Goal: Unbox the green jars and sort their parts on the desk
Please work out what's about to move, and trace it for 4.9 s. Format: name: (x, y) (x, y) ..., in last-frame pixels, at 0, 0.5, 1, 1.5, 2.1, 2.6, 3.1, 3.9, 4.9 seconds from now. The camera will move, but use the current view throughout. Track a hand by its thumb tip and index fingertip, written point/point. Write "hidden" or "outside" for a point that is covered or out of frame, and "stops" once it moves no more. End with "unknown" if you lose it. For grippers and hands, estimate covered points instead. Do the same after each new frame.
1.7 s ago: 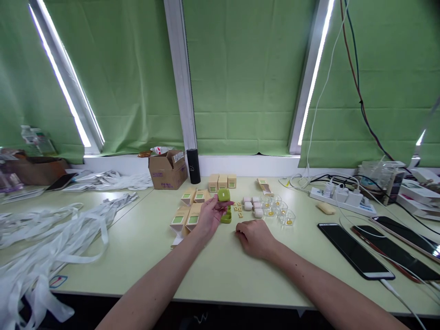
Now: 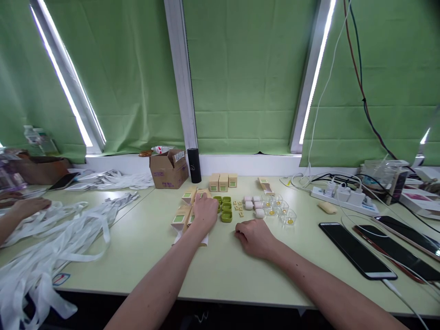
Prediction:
small tan carton with green label: (232, 181) (232, 181) (232, 181) (232, 181) (232, 181) (232, 181) (232, 181) (239, 189) (246, 221)
left hand: (218, 207)/(217, 213) (217, 206)/(218, 214) (215, 210)/(215, 212) (202, 219)/(206, 211) (225, 210)/(225, 214) (225, 206)/(225, 211) (225, 206)/(225, 212) (224, 203)/(225, 193) (225, 220)/(237, 205)
right hand: (240, 233)/(243, 239) (240, 233)/(242, 239) (240, 233)/(243, 238) (242, 233)/(243, 239) (243, 227)/(243, 232) (243, 185)/(240, 180) (237, 184)/(234, 171) (243, 187)/(245, 177) (263, 212)/(260, 205)

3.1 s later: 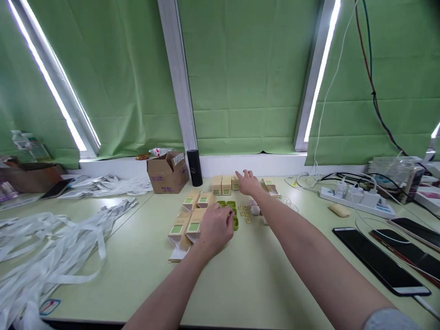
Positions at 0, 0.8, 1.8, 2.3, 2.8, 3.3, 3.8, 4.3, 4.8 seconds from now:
small tan carton with green label: (235, 182) (245, 194) (255, 230) (255, 228) (253, 218) (247, 214) stops
left hand: (231, 214)/(231, 220) (230, 211)/(231, 200) (232, 229)/(244, 212) (258, 242)/(248, 224) (249, 225)/(248, 211) (243, 221)/(248, 215) (246, 225)/(252, 216) (250, 226)/(250, 214) (250, 225)/(246, 210)
right hand: (241, 187)/(237, 173) (249, 191)/(251, 180) (273, 219)/(269, 211) (274, 221)/(268, 212) (273, 212)/(270, 205) (257, 224)/(256, 206) (259, 228)/(257, 209) (258, 224)/(257, 209) (269, 211)/(275, 199)

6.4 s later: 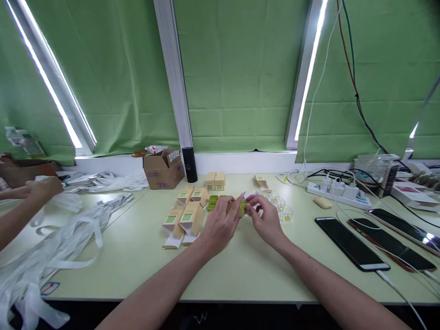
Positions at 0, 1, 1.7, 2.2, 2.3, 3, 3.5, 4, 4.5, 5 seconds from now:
small tan carton with green label: (234, 205) (223, 193) (224, 193) (239, 201) (244, 196) (242, 197) (240, 198) (244, 195) (244, 198) (246, 200)
green square jar lid: (243, 206) (245, 216) (242, 229) stops
clear square jar body: hidden (243, 224) (242, 238) stops
left hand: (238, 215)/(243, 196) (221, 195)/(215, 183) (221, 194)/(222, 188) (229, 198)/(231, 190) (231, 202)/(232, 190) (238, 210)/(236, 194) (235, 214)/(236, 195) (237, 212)/(235, 196) (231, 208)/(234, 198) (236, 208)/(234, 195)
right hand: (247, 204)/(248, 209) (245, 208)/(249, 211) (242, 215)/(240, 213) (244, 204)/(239, 205) (248, 200)/(243, 202) (245, 203)/(244, 200) (244, 205)/(244, 202) (247, 200)/(246, 203) (247, 199)/(244, 201) (250, 198)/(242, 204)

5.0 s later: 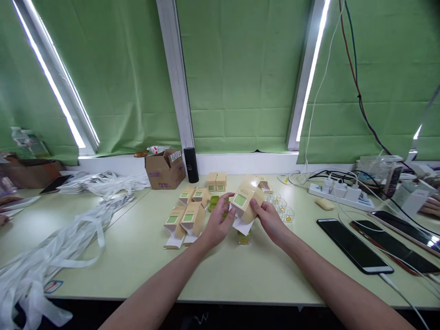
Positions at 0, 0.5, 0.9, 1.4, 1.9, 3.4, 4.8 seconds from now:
small tan carton with green label: (247, 201) (252, 203) (248, 204) (234, 190) (243, 205) (224, 186) (245, 182)
left hand: (238, 209)/(236, 196) (231, 201)/(235, 201) (238, 206)/(239, 209) (228, 200)/(226, 199) (226, 207)/(232, 206) (223, 192)/(222, 195) (227, 197)/(225, 198)
right hand: (251, 199)/(243, 205) (255, 196)/(250, 199) (251, 199)/(247, 204) (257, 197)/(253, 197) (252, 204)/(253, 201) (233, 199)/(237, 199) (245, 188)/(244, 189)

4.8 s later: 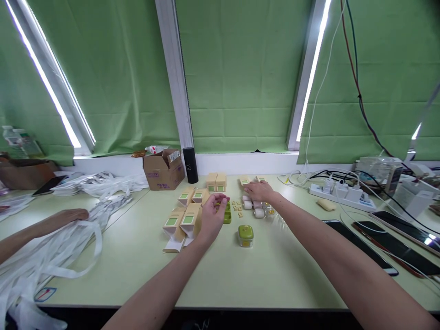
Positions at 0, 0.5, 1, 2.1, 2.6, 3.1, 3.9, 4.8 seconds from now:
small tan carton with green label: (246, 182) (249, 181) (250, 180) (256, 184) stops
green square jar lid: (245, 232) (245, 232) (245, 232) (242, 211) (242, 207) (245, 203) (244, 209) (243, 213)
clear square jar body: (245, 241) (245, 241) (245, 241) (245, 216) (246, 210) (249, 207) (249, 208) (250, 212)
left hand: (228, 198)/(227, 199) (229, 199)/(227, 200) (229, 199)/(228, 200) (243, 214)/(241, 211) (236, 204)/(237, 205) (228, 203)/(233, 209) (240, 215)/(240, 205) (237, 214)/(243, 215)
right hand: (246, 188)/(244, 190) (244, 189)/(247, 191) (246, 189)/(249, 190) (250, 207)/(249, 208) (252, 207)/(245, 206) (256, 203)/(250, 204) (249, 216)/(247, 201) (244, 220)/(241, 204)

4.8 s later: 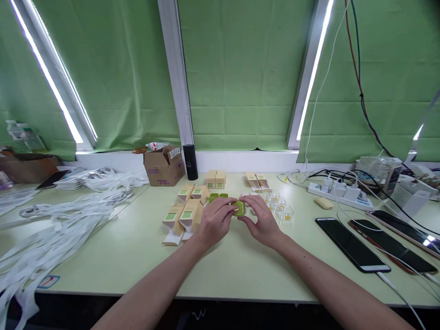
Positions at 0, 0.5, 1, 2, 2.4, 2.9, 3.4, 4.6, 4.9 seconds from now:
green square jar lid: (239, 208) (224, 194) (219, 195) (220, 196) (221, 197) (223, 200) (228, 205) stops
clear square jar body: (245, 207) (243, 204) (267, 191) (274, 211) stops
white inner jar cup: hidden (230, 197) (225, 194) (227, 196) (228, 197) (230, 200) (233, 206) (237, 206) (237, 205)
left hand: (233, 209)/(240, 211) (221, 192)/(219, 193) (219, 193)/(218, 195) (221, 193)/(219, 195) (221, 193)/(220, 196) (225, 200)/(221, 202) (230, 200)/(226, 205) (236, 206)/(235, 198) (236, 207)/(236, 199)
right hand: (241, 216)/(237, 200) (244, 209)/(245, 196) (265, 194)/(265, 185) (280, 215)/(277, 217) (276, 213)/(274, 212) (243, 203)/(232, 191) (238, 208)/(231, 202) stops

